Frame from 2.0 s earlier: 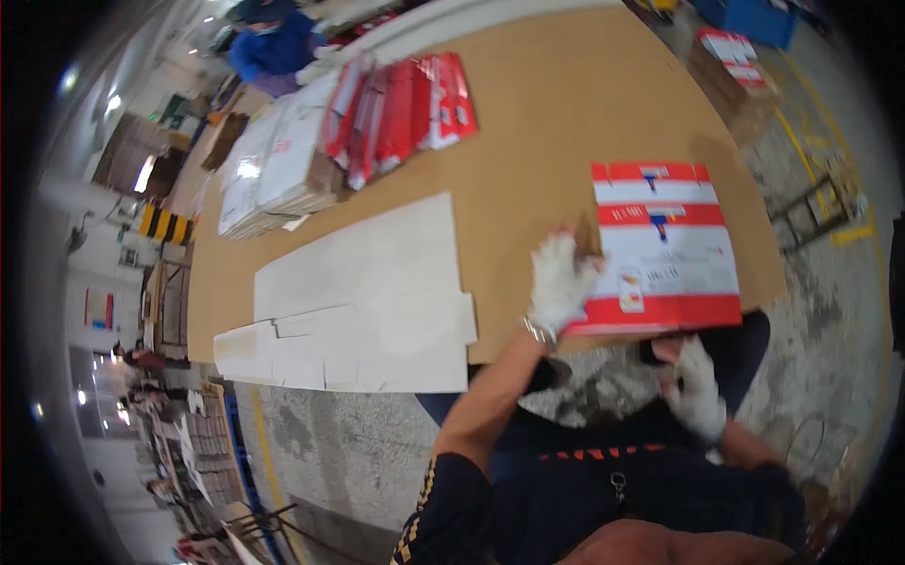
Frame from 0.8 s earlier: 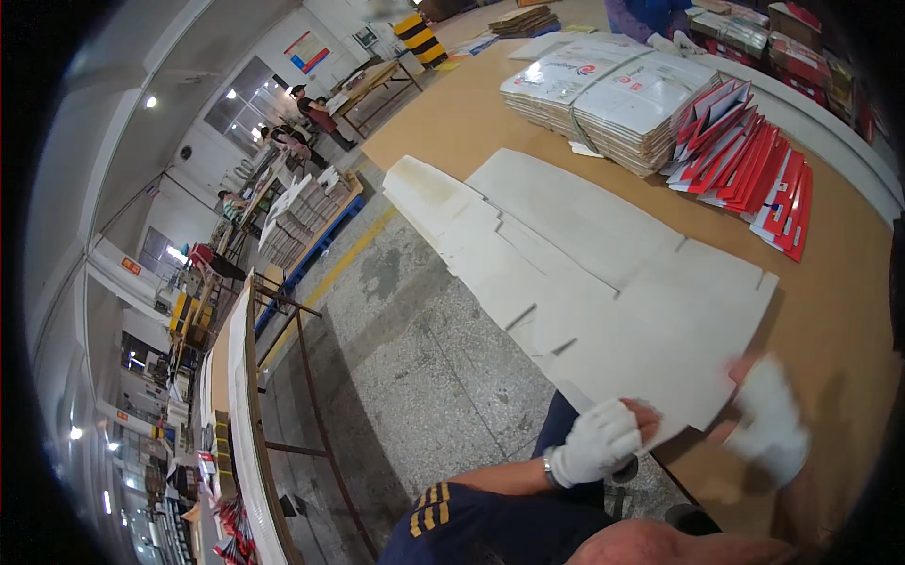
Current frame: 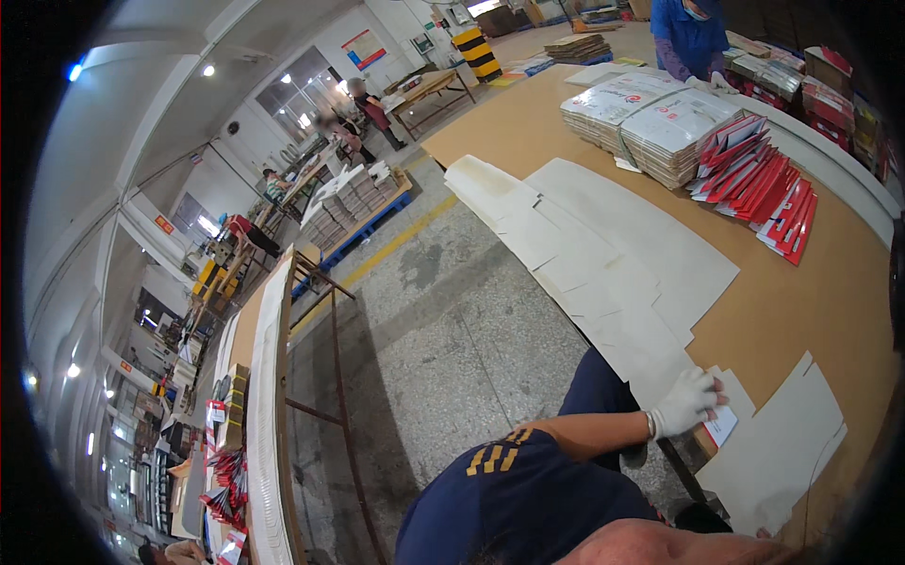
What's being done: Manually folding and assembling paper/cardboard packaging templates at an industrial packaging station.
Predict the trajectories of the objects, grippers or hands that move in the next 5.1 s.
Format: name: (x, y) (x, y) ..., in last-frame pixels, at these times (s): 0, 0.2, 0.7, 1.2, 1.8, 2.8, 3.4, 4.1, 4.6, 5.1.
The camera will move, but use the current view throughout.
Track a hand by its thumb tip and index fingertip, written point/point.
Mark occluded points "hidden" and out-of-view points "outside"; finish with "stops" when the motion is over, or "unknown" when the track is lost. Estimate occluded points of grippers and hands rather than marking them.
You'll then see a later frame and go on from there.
red and white carton template: (756, 452) (760, 448) (765, 467) (798, 429) (783, 435) (783, 440) (785, 441) (783, 444) (787, 438) (801, 378)
left hand: (712, 424)/(716, 409) (711, 463)/(723, 453) (719, 496)/(754, 462) (703, 517)/(758, 471) (678, 420)/(689, 418) (674, 372)/(680, 338) (699, 423)/(734, 406) (705, 438)/(736, 417) (760, 404)/(773, 372) (656, 409)/(670, 354)
right hand: (755, 544)/(782, 529) (759, 526)/(780, 525) (716, 522)/(722, 512) (754, 509)/(773, 500) (761, 507)/(778, 486) (714, 488)/(741, 459) (741, 481)/(747, 450) (714, 492)/(730, 464) (714, 501)/(724, 490) (822, 465)/(830, 446)

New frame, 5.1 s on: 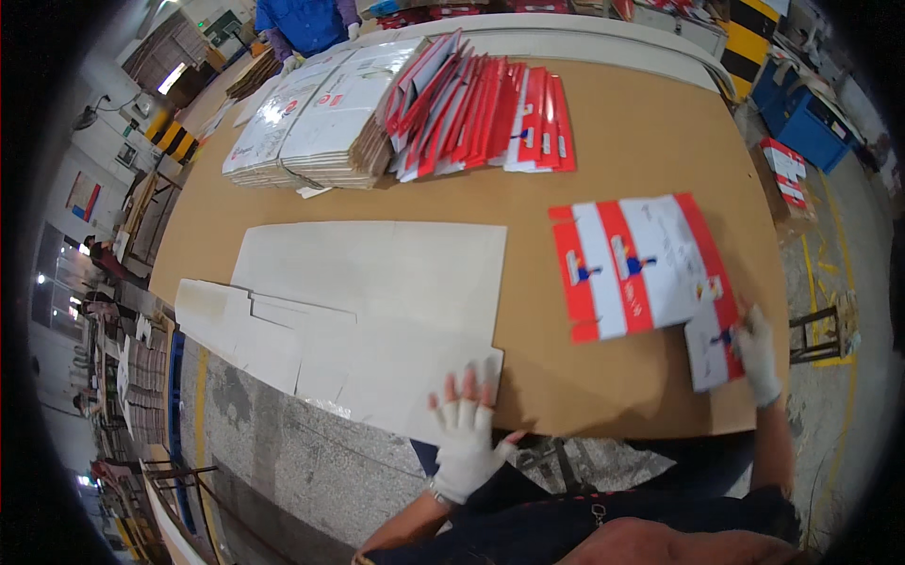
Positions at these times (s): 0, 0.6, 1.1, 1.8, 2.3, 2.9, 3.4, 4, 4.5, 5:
red and white carton template: (653, 271) (567, 117) stops
red and white carton template: (396, 318) (365, 326) (378, 340) (436, 319) (572, 356) (668, 381) (671, 369) (697, 380) (707, 363) (689, 352)
left hand: (518, 435)/(486, 384) (434, 436)/(434, 412) (455, 425)/(421, 416) (497, 417)/(468, 396) (499, 423)/(475, 391) (561, 412)/(564, 400) (609, 422)/(621, 407) (650, 433)/(681, 383) (654, 456)/(685, 403) (542, 439)/(571, 423)
right hand: (739, 326)/(734, 304) (560, 178)/(554, 157) (477, 375)/(462, 370) (609, 369)/(593, 358) (671, 416)/(662, 410) (726, 436)/(724, 431) (712, 426)/(740, 403) (654, 448)/(658, 425) (696, 418)/(711, 394) (714, 407)/(717, 383)

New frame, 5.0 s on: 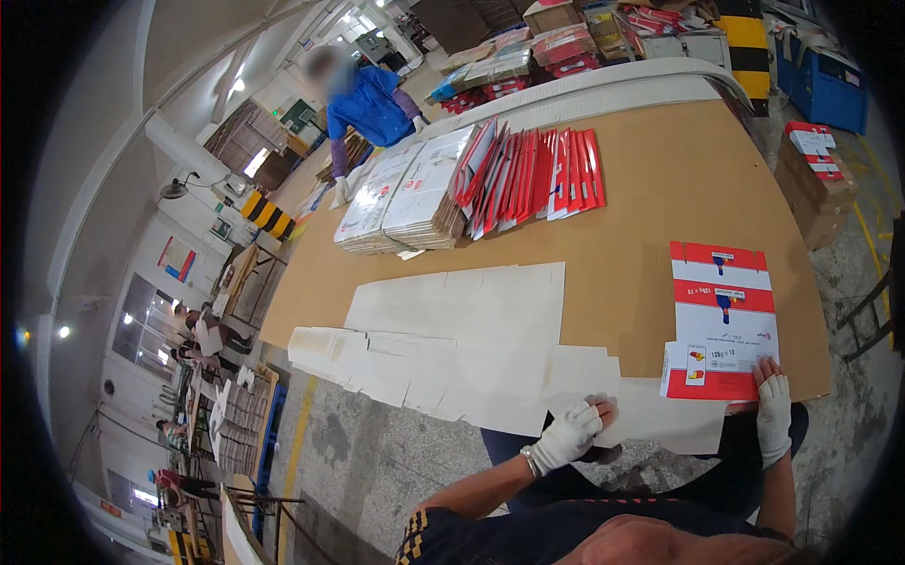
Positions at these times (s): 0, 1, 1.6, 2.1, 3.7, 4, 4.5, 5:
red and white carton template: (714, 336) (736, 327) (725, 351) (731, 347) (733, 348) (720, 342) (640, 176) (600, 169)
left hand: (595, 431)/(617, 413) (626, 399)/(628, 379) (573, 425)/(583, 386) (609, 373)/(598, 357) (677, 367)/(669, 326) (684, 457)/(696, 407) (550, 448)/(539, 412) (514, 418)/(507, 397)
right hand: (760, 392)/(758, 367) (765, 401)/(768, 363) (687, 437)/(684, 399) (693, 435)/(688, 400) (702, 444)/(693, 421) (722, 439)/(730, 423) (658, 185)/(657, 181) (537, 405)/(504, 388)

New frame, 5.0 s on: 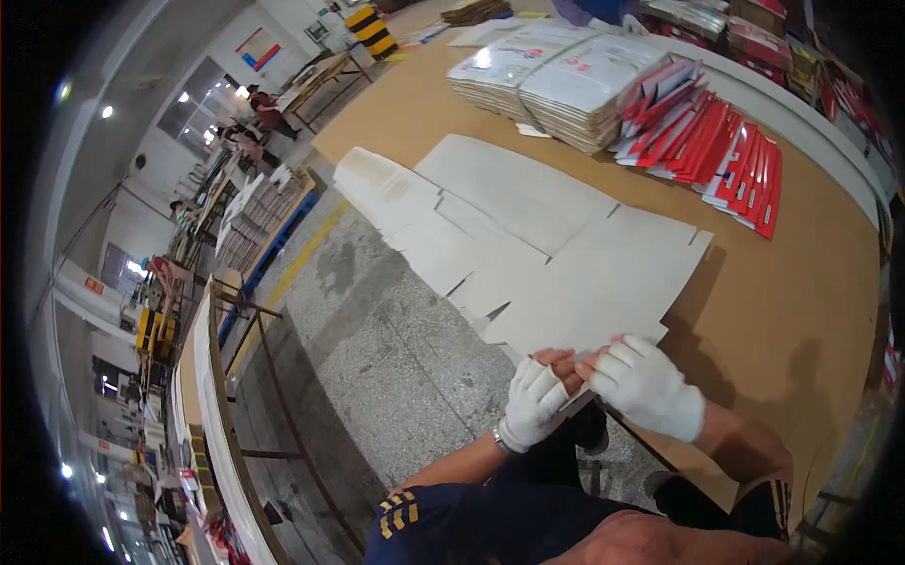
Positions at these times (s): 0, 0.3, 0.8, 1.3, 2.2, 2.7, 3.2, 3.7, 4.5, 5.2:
red and white carton template: (573, 282) (574, 267) (691, 405) (732, 445) (749, 448) (775, 417) (744, 394) (761, 387) (757, 438) (765, 446)
left hand: (571, 392)/(583, 372) (584, 398)/(576, 358) (587, 427)/(591, 390) (652, 418)/(658, 402) (692, 483)/(734, 447) (675, 504)/(713, 470) (599, 413)/(621, 402) (624, 367)/(632, 360) (595, 397)/(630, 367) (658, 426)/(697, 396)
right hand: (605, 396)/(588, 361) (643, 325)/(639, 308) (736, 502)/(735, 498) (737, 533)/(742, 527) (687, 511)/(700, 498) (717, 500)/(734, 492) (730, 474)/(747, 450) (737, 476)/(754, 453) (677, 489)/(705, 459) (711, 489)/(716, 458)

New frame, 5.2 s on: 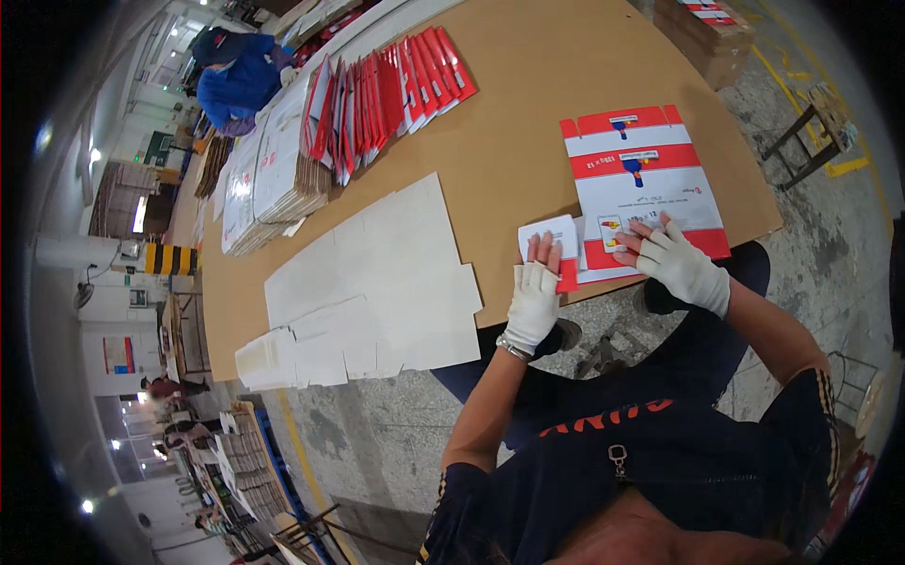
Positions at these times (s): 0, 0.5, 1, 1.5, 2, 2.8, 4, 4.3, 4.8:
red and white carton template: (639, 198) (638, 197) (637, 201) (642, 204) (578, 110) (465, 56) stops
red and white carton template: (382, 290) (382, 290) (382, 290) (382, 290) (382, 290) (380, 286) (581, 233) (589, 219) (637, 219)
left hand: (558, 286)/(546, 240) (580, 286)/(575, 242) (583, 292)/(580, 247) (587, 215)/(557, 184) (510, 343)/(461, 310) (453, 350)/(422, 343) (504, 316)/(480, 287) (494, 298)/(491, 279) (558, 293)/(562, 273)
right hand: (651, 270)/(621, 251) (639, 281)/(616, 265) (643, 289)/(620, 273) (659, 314)/(651, 279) (668, 114)/(662, 106) (435, 307)/(424, 301) (679, 261)/(675, 261) (683, 252)/(683, 248) (737, 252)/(729, 240)

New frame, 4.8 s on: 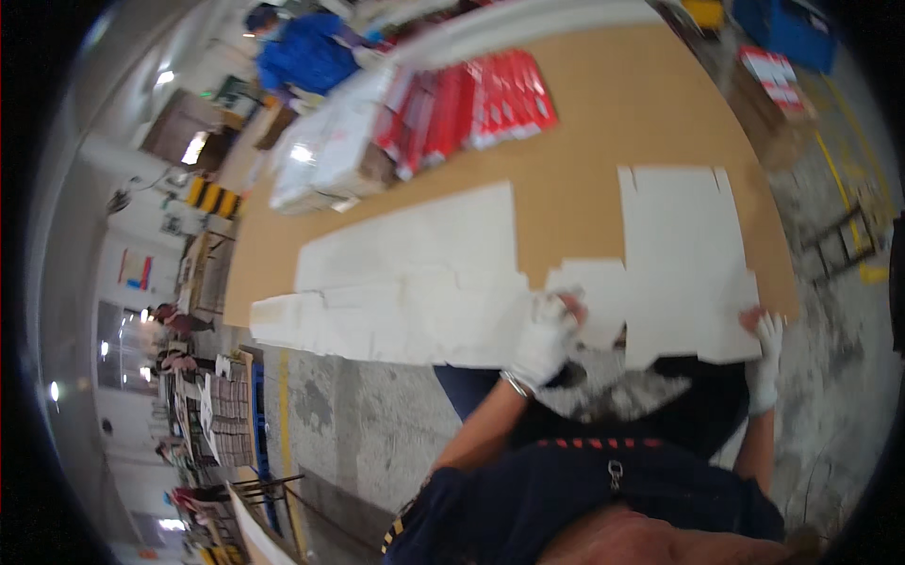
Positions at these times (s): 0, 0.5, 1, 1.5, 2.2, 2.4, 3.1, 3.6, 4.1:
red and white carton template: (665, 282) (667, 290) (675, 272) (748, 272) (679, 241) (684, 243) (670, 264) stops
left hand: (573, 333)/(583, 315) (613, 347)/(629, 327) (660, 340)/(666, 284) (673, 375)/(685, 310) (561, 329)/(564, 323) (574, 318)/(570, 297) (524, 345)/(525, 307) (543, 297)/(528, 278) (602, 337)/(609, 291)
right hand: (750, 335)/(746, 322) (734, 347)/(760, 309) (734, 342)/(766, 331) (734, 325)/(744, 304) (732, 306)/(723, 275) (729, 322)/(720, 283) (659, 354)/(648, 320) (655, 352)/(644, 316) (664, 336)/(646, 314)

